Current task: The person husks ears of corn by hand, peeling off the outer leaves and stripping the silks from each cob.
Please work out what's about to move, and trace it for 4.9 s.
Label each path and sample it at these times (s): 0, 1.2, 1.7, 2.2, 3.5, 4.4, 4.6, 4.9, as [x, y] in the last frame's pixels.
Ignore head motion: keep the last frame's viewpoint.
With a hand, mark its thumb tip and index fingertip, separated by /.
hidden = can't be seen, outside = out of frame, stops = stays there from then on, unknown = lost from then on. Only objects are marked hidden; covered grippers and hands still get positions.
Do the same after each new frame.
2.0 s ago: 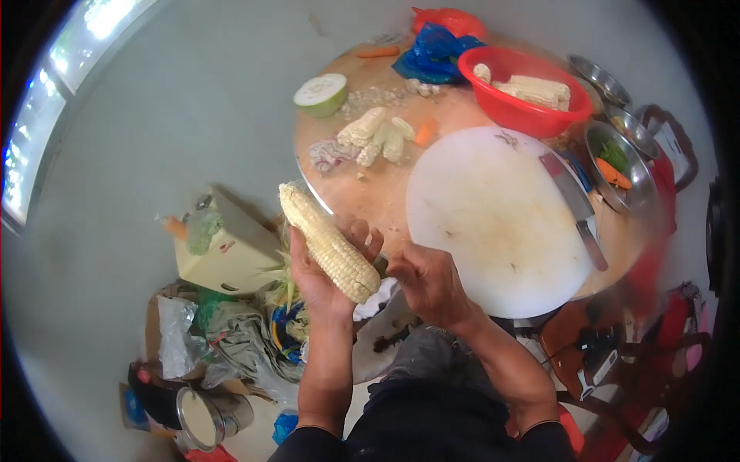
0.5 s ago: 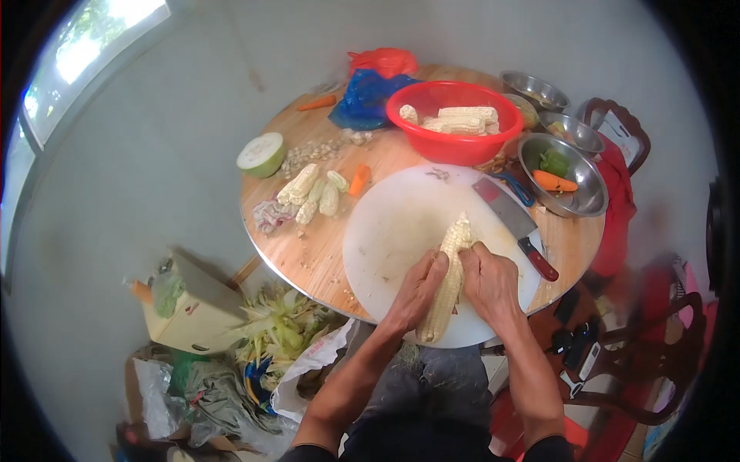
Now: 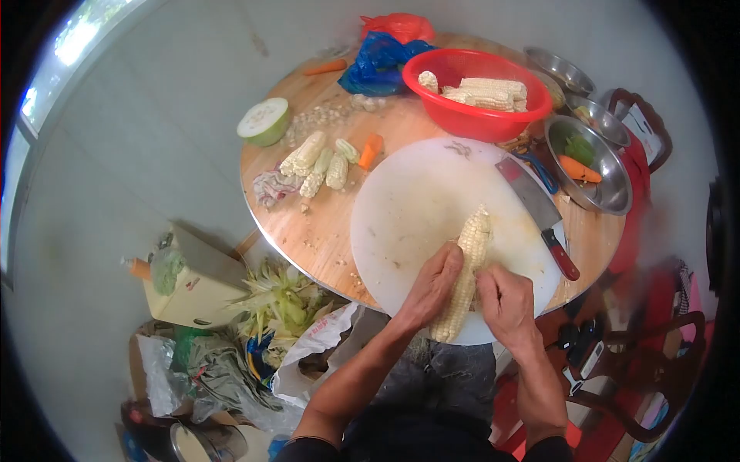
left hand: [457, 249]/[465, 243] [470, 260]/[478, 233] [465, 256]/[475, 232] [466, 254]/[473, 230] [453, 243]/[471, 238] [463, 245]/[479, 253] [462, 249]/[478, 254] [456, 245]/[472, 252]
right hand: [481, 270]/[486, 282] [508, 273]/[512, 285] [492, 303]/[496, 305] [471, 317]/[484, 317] [469, 322]/[475, 322] [493, 232]/[500, 241] [497, 248]/[500, 256] [487, 284]/[494, 291]

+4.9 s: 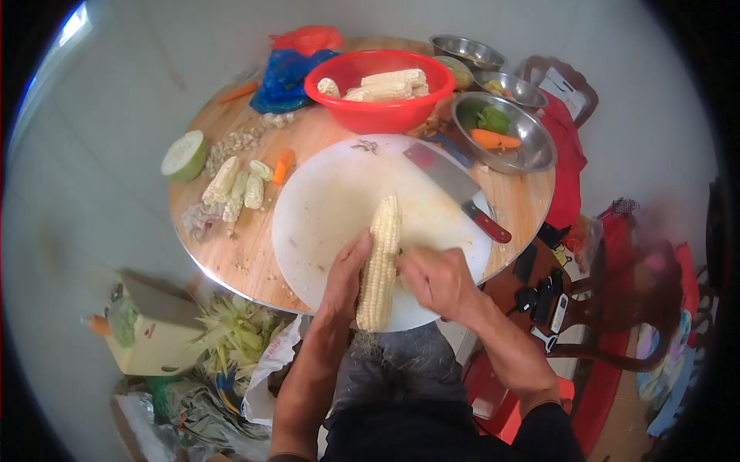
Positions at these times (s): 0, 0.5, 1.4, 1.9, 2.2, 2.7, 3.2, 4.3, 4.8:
husked ear of white corn: [380, 263] [378, 266] [369, 264] [363, 262] [364, 261] [362, 260] [365, 262] [341, 245] [351, 247]
left hand: [365, 234]/[386, 238] [360, 231]/[383, 229] [346, 233]/[372, 237] [340, 231]/[367, 233] [339, 232]/[366, 232] [338, 234]/[362, 234] [348, 237]/[363, 229] [308, 226]/[328, 207] [329, 234]/[345, 217]
right hand: [401, 263]/[412, 269] [399, 269]/[408, 272] [388, 289]/[389, 288] [385, 295]/[392, 295] [395, 292]/[400, 292] [390, 294]/[391, 285] [393, 291]/[397, 292] [411, 289]/[409, 294] [398, 275]/[410, 277]

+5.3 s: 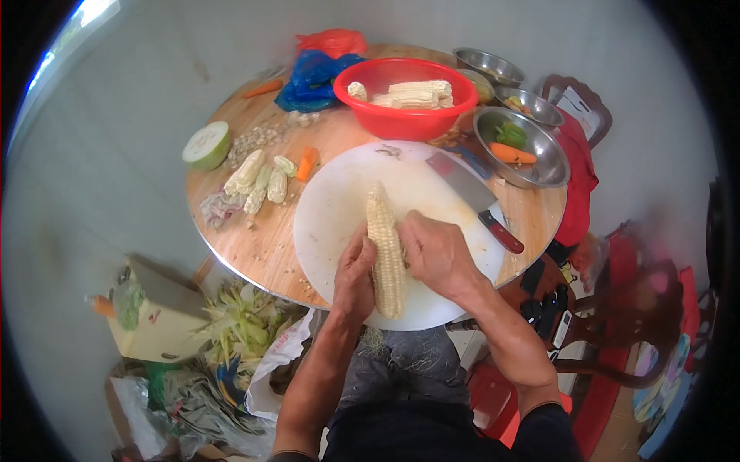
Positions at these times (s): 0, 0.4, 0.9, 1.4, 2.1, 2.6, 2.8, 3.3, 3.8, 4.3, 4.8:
left hand: [365, 233]/[378, 216] [374, 239]/[393, 221] [376, 236]/[391, 217] [380, 238]/[381, 211] [382, 244]/[396, 222] [374, 236]/[388, 221] [377, 240]/[393, 224] [379, 238]/[399, 227] [372, 240]/[394, 239] [368, 238]/[388, 232] [374, 239]/[394, 233]
right hand: [394, 231]/[411, 232] [401, 205]/[414, 212] [411, 230]/[420, 233] [401, 249]/[416, 255] [422, 209]/[428, 219] [402, 265]/[412, 262] [414, 236]/[426, 240] [418, 207]/[425, 217] [417, 225]/[426, 233] [413, 247]/[425, 249] [422, 233]/[422, 236]

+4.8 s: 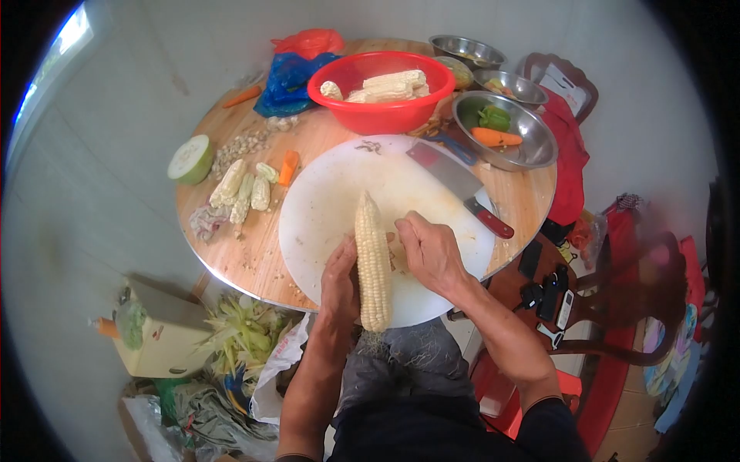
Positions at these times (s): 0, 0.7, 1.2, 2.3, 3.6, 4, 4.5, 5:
left hand: [353, 238]/[375, 229] [351, 238]/[376, 243] [351, 237]/[378, 244] [343, 235]/[369, 232] [345, 238]/[367, 233] [344, 235]/[363, 224] [330, 230]/[357, 222] [340, 236]/[362, 230]
right hand: [401, 227]/[403, 231] [394, 219]/[406, 230] [384, 245]/[391, 240] [391, 274]/[399, 274] [387, 256]/[393, 254] [378, 280]/[389, 277] [384, 296]/[396, 297] [375, 249]/[384, 245]

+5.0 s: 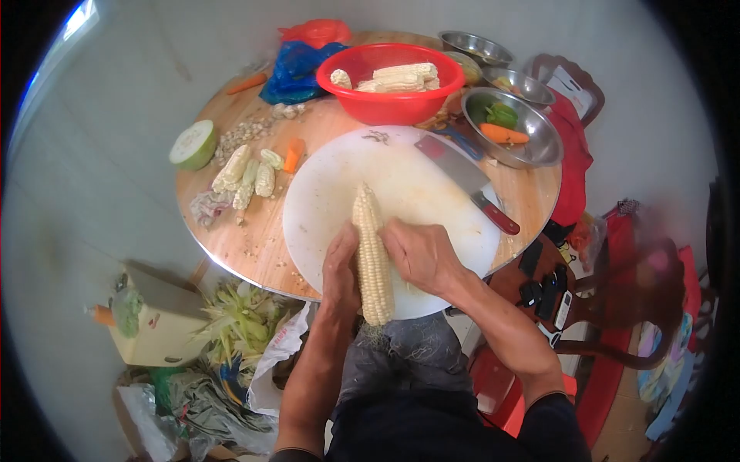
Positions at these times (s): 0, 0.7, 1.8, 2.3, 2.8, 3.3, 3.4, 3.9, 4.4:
husked ear of white corn: [372, 255] [377, 261] [369, 254] [283, 256] [275, 247] [380, 216] [390, 209] [369, 209] [377, 229]
left hand: [349, 224]/[370, 219] [359, 226]/[380, 220] [343, 223]/[366, 214] [250, 224]/[271, 202] [227, 226]/[254, 205] [300, 170]/[312, 171] [296, 158]/[293, 153] [390, 235]/[379, 188] [390, 244]/[386, 205]
right hand: [384, 239]/[392, 235] [393, 198]/[406, 204] [395, 269]/[404, 268] [416, 288]/[413, 281] [323, 269]/[320, 240] [388, 257]/[362, 247] [396, 246]/[367, 238] [471, 214]/[476, 189] [482, 194]/[484, 178]

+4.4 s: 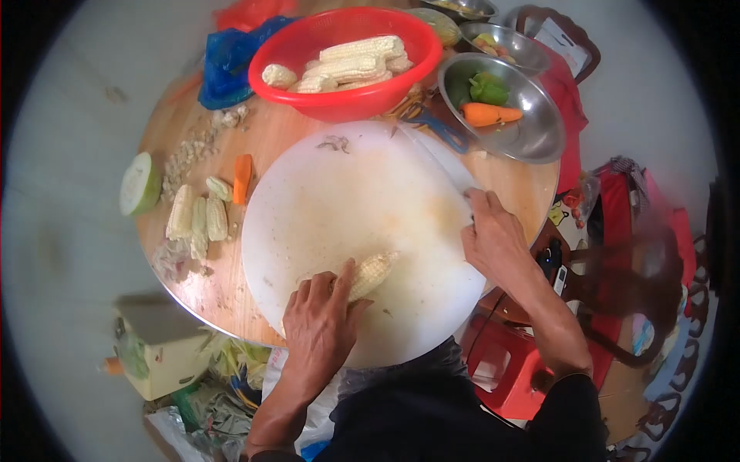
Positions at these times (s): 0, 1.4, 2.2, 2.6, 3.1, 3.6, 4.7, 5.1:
husked ear of white corn: [345, 295] [349, 289] [342, 310] [338, 326] [329, 321] [288, 383] [326, 306] [332, 317]
cleaver with red handle: [450, 173] [375, 246] [384, 250] [386, 234] [446, 179] stops
left hand: [363, 305]/[351, 263] [365, 301]/[354, 264] [430, 269]/[443, 189] [386, 326]/[351, 269] [369, 332]/[331, 306] [261, 379]/[285, 309] [246, 286]/[266, 282] [273, 301]/[289, 322]
right hand: [471, 224]/[474, 200] [428, 299]/[437, 293] [427, 292]/[422, 279] [432, 276]/[437, 274] [464, 221]/[470, 199] [332, 313]/[327, 301] [347, 344]/[362, 309] [359, 342]/[360, 317]

